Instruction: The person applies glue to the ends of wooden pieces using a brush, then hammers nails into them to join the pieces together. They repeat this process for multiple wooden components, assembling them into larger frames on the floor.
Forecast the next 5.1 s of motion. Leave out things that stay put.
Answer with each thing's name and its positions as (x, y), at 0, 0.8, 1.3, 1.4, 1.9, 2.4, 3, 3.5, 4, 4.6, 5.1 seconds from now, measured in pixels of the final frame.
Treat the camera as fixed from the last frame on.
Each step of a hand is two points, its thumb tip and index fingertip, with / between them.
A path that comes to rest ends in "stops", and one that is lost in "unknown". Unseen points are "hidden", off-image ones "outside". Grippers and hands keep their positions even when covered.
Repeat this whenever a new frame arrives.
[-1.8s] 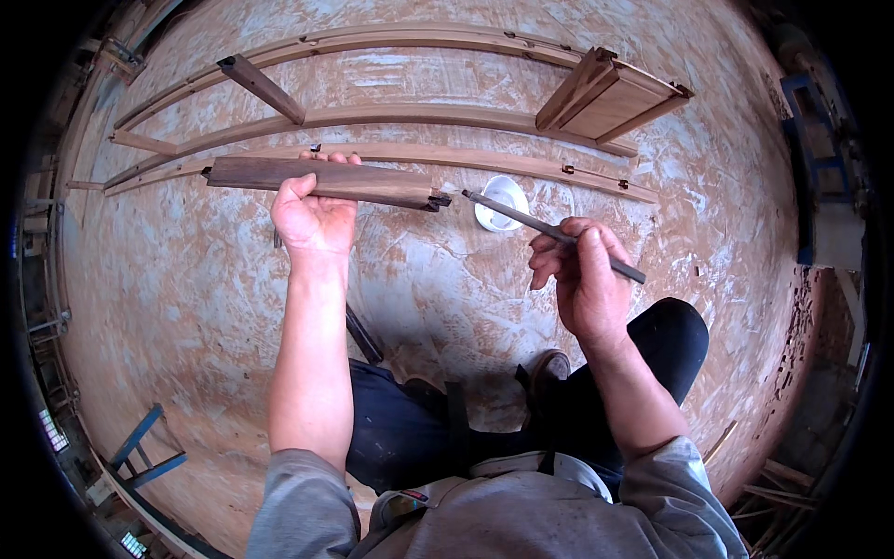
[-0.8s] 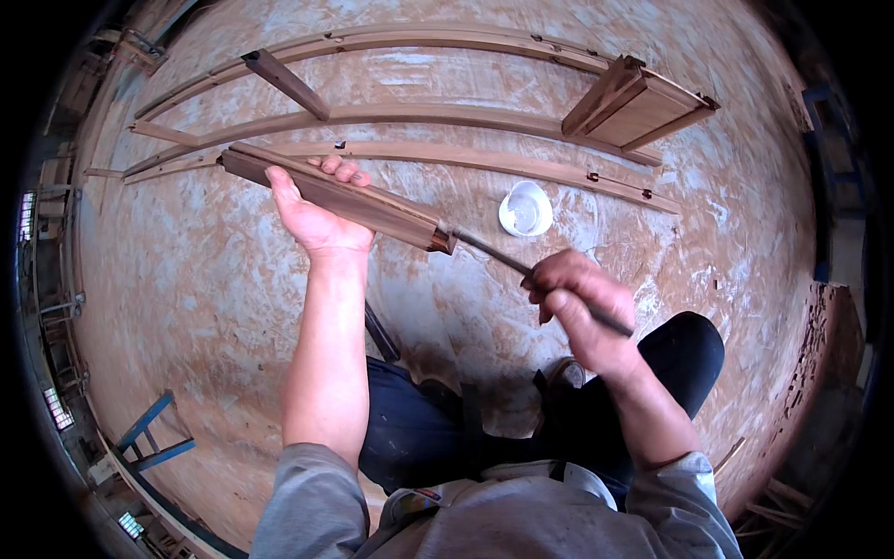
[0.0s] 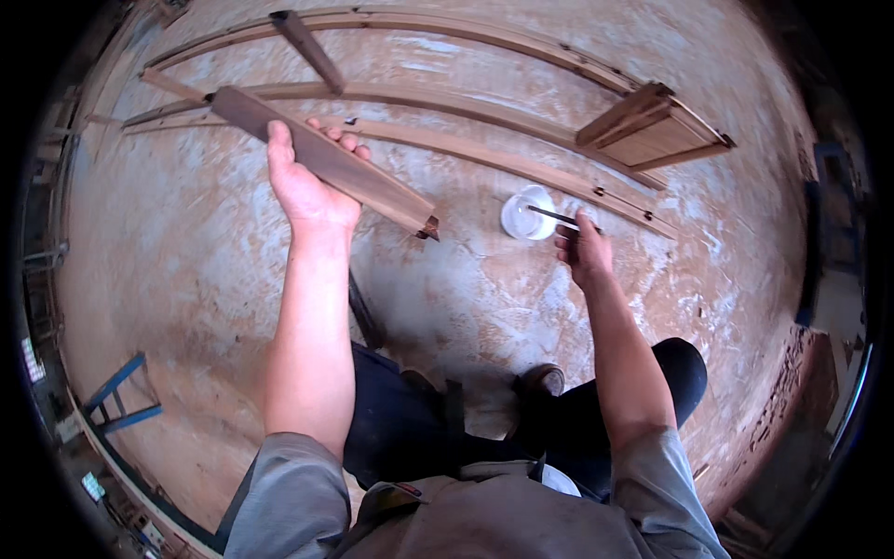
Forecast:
short grooved dark wooden rail: (324, 159) (240, 291) (224, 408) (182, 421) hidden (37, 187) (76, 140) (114, 130) (125, 132) (128, 135) (132, 120)
claw hammer with dark handle: (359, 303) (327, 234) (178, 245) (151, 225) hidden hidden hidden (57, 203) (71, 193) (73, 191) (75, 140)
left hand: (273, 127)/(314, 127) (191, 264)/(217, 250) (206, 395)/(226, 391) (168, 418)/(185, 413) unknown
right hand: (580, 209)/(570, 218) (369, 337)/(371, 330) (421, 282)/(417, 249) (536, 356)/(525, 273) (399, 245)/(483, 245) (85, 166)/(82, 175) (78, 230)/(76, 249) (58, 240)/(58, 250) (63, 220)/(64, 229) (64, 217)/(67, 226) (67, 168)/(76, 164)

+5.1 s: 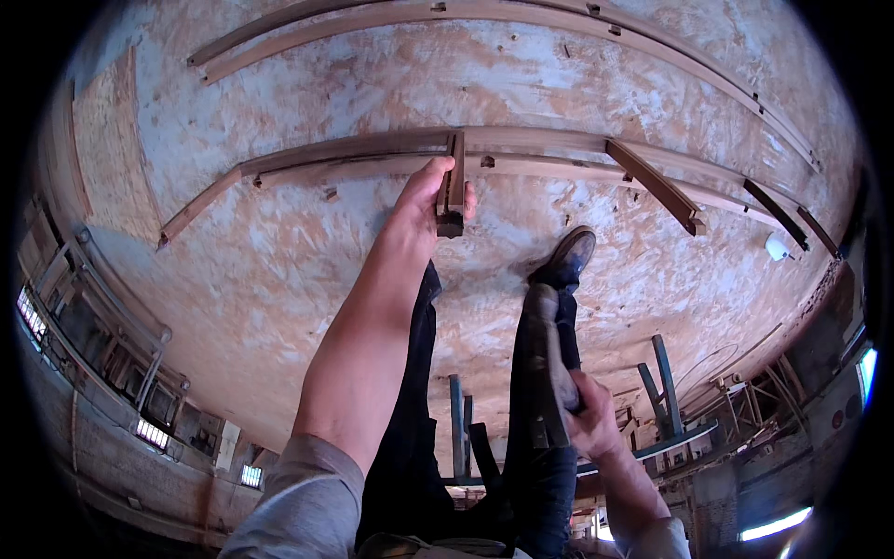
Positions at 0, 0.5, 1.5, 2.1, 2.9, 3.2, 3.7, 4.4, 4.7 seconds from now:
short grooved dark wooden rail: (454, 182) (500, 156) (459, 152) (465, 152) (465, 161) (484, 157) (496, 185) (536, 195) (536, 195)
claw hammer with dark handle: (556, 380) (471, 280) (481, 271) (495, 272) (505, 298) (504, 275) (605, 348) (640, 378) (627, 381)
left hand: (449, 157)/(467, 180) (443, 149)/(456, 177) (443, 145)/(458, 166) (445, 148)/(460, 170) (448, 143)/(465, 171) (454, 150)/(469, 173) (426, 135)/(454, 161) (523, 179)/(527, 152) (513, 173)/(512, 153)
right hand: (547, 408)/(559, 382) (478, 315)/(498, 293) (484, 306)/(513, 295) (497, 307)/(526, 291) (506, 312)/(535, 293) (507, 306)/(536, 295) (597, 367)/(598, 370) (638, 375)/(628, 390) (627, 376)/(616, 392)

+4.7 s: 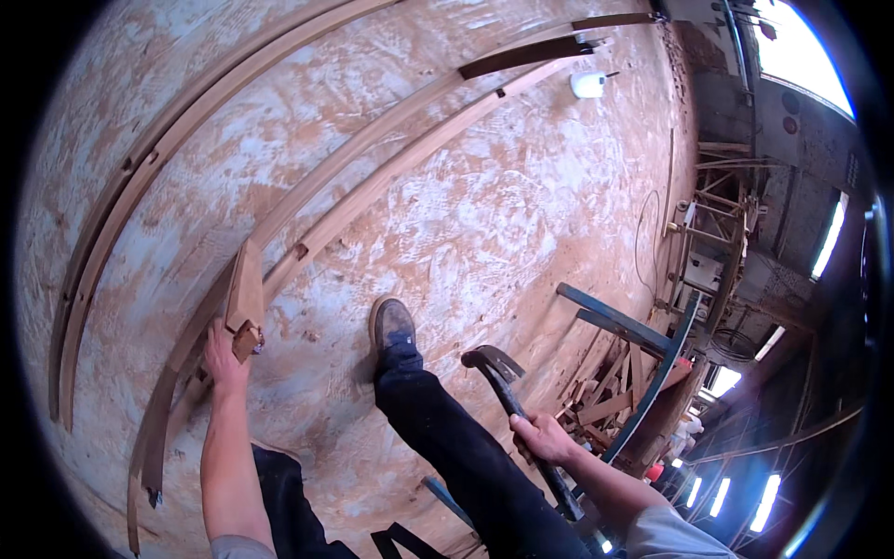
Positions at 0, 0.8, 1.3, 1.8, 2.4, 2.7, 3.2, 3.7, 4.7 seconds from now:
claw hammer with dark handle: (520, 419) (560, 313) (571, 313) (645, 411) (700, 393) (717, 274) (742, 164) (700, 31) (687, 24)
long light wooden stile with mortises: (302, 252) (681, 276) (734, 287) (817, 280) (785, 150) (747, 114) (711, 59) (733, 34) (711, 33)
left hand: (245, 339)/(229, 324) outside outside unknown
right hand: (511, 418)/(518, 437) (566, 250)/(567, 269) (596, 235)/(567, 233) (691, 297)/(638, 292) (710, 305)/(698, 331) (715, 234)/(712, 244) (744, 148)/(732, 146) (705, 47)/(702, 38) (692, 35)/(688, 34)

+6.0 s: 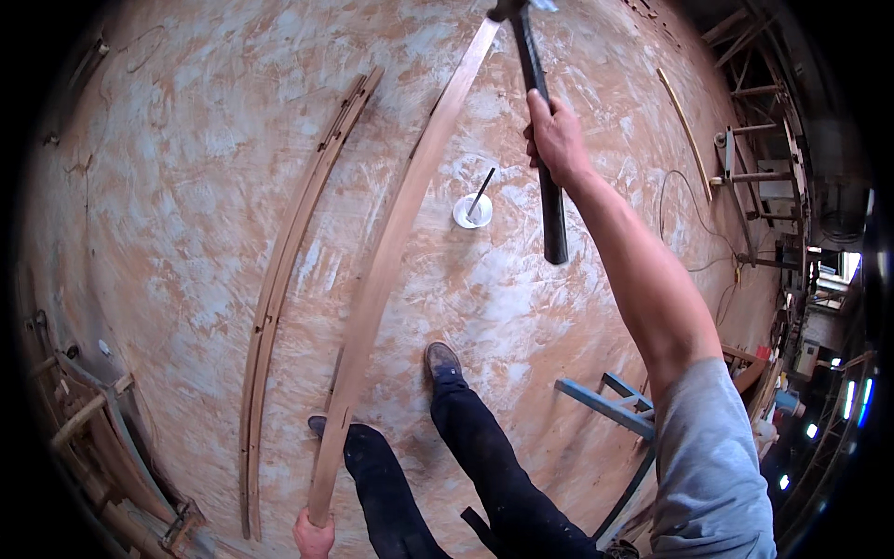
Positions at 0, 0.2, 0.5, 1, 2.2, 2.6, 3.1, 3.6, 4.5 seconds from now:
claw hammer with dark handle: (541, 119) (526, 138) (532, 137) (540, 136) (538, 128) (537, 133) (524, 142) (521, 147) (514, 148)
long light wooden stile with mortises: (374, 291) (384, 299) (401, 308) (418, 310) (405, 305) (407, 309) (395, 310) (373, 310) (298, 254)
left hand: (329, 518)/(314, 512) (333, 518)/(318, 511) (342, 519)/(326, 512) (351, 528)/(338, 520) (331, 525)/(319, 517) (334, 522)/(320, 518) (335, 514)/(321, 508) (328, 512)/(314, 504) (306, 482)/(287, 476)
right hand: (528, 97)/(529, 118) (511, 109)/(517, 130) (517, 107)/(521, 132) (521, 111)/(529, 135) (524, 103)/(533, 129) (517, 112)/(526, 139) (510, 121)/(517, 147) (505, 124)/(515, 148) (497, 126)/(499, 156)

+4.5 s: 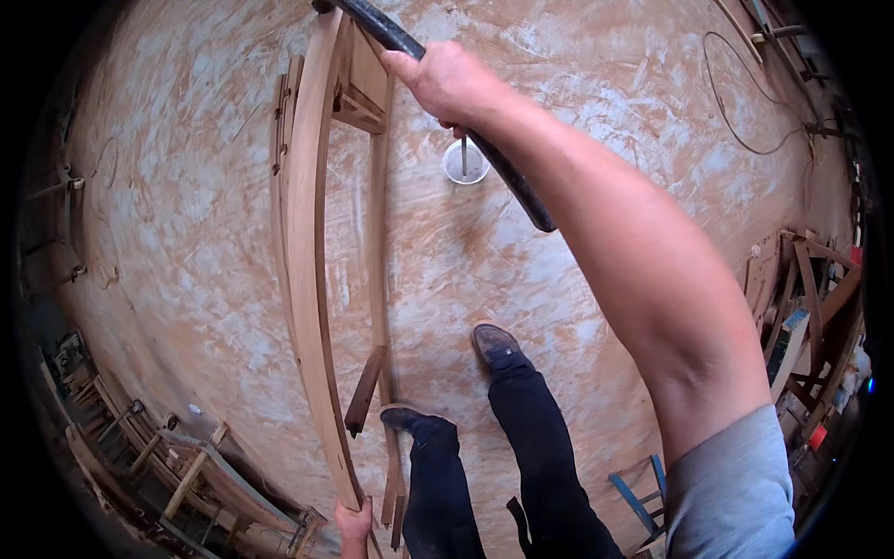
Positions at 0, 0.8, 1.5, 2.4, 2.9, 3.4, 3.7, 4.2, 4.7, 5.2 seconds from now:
claw hammer with dark handle: (436, 77) (435, 81) (443, 133) (430, 122) (436, 142) (462, 158) (471, 265) (442, 471) (429, 436) (422, 446)
long light wooden stile with mortises: (306, 279) (336, 278) (351, 283) (363, 304) (366, 304) (363, 344) (354, 388) (331, 397) (316, 397) (318, 400)
left hand: (370, 498)/(354, 494) (381, 487)/(365, 485) (382, 483)/(369, 481) (378, 482)/(366, 481) (376, 478)/(364, 476) (374, 476)/(364, 473) (371, 473)/(360, 469) (362, 469)/(345, 462) stops
right hand: (385, 64)/(425, 96) (396, 73)/(434, 93) (425, 150)/(469, 152) (409, 150)/(453, 150) (406, 151)/(453, 162) (407, 156)/(461, 167) (393, 238)/(446, 251) (422, 456)/(431, 460) (405, 432)/(417, 436) (403, 440)/(415, 446)

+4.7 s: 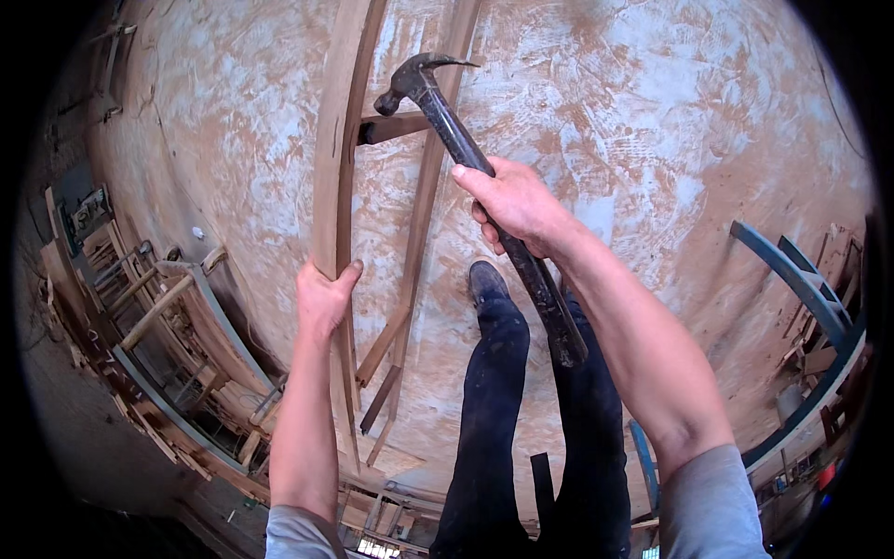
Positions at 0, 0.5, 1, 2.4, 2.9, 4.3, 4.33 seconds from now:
claw hammer with dark handle: (492, 196) (475, 209) (472, 223) (454, 232) (454, 214) (417, 441) (415, 440)
long light wooden stile with mortises: (334, 140) (335, 142) (336, 143) (363, 113) (364, 209) (358, 327) (360, 328)
left hand: (355, 266)/(341, 260) (357, 269)/(343, 263) (360, 270)/(348, 266) (370, 261)/(354, 257) (379, 256)/(361, 252) (368, 391)/(358, 378) (368, 391)/(358, 379)
right hand: (456, 173)/(471, 195) (449, 186)/(463, 211) (450, 204)/(459, 230) (465, 265)/(487, 235) (453, 236)/(497, 220) (403, 423)/(409, 429) (401, 421)/(406, 428)

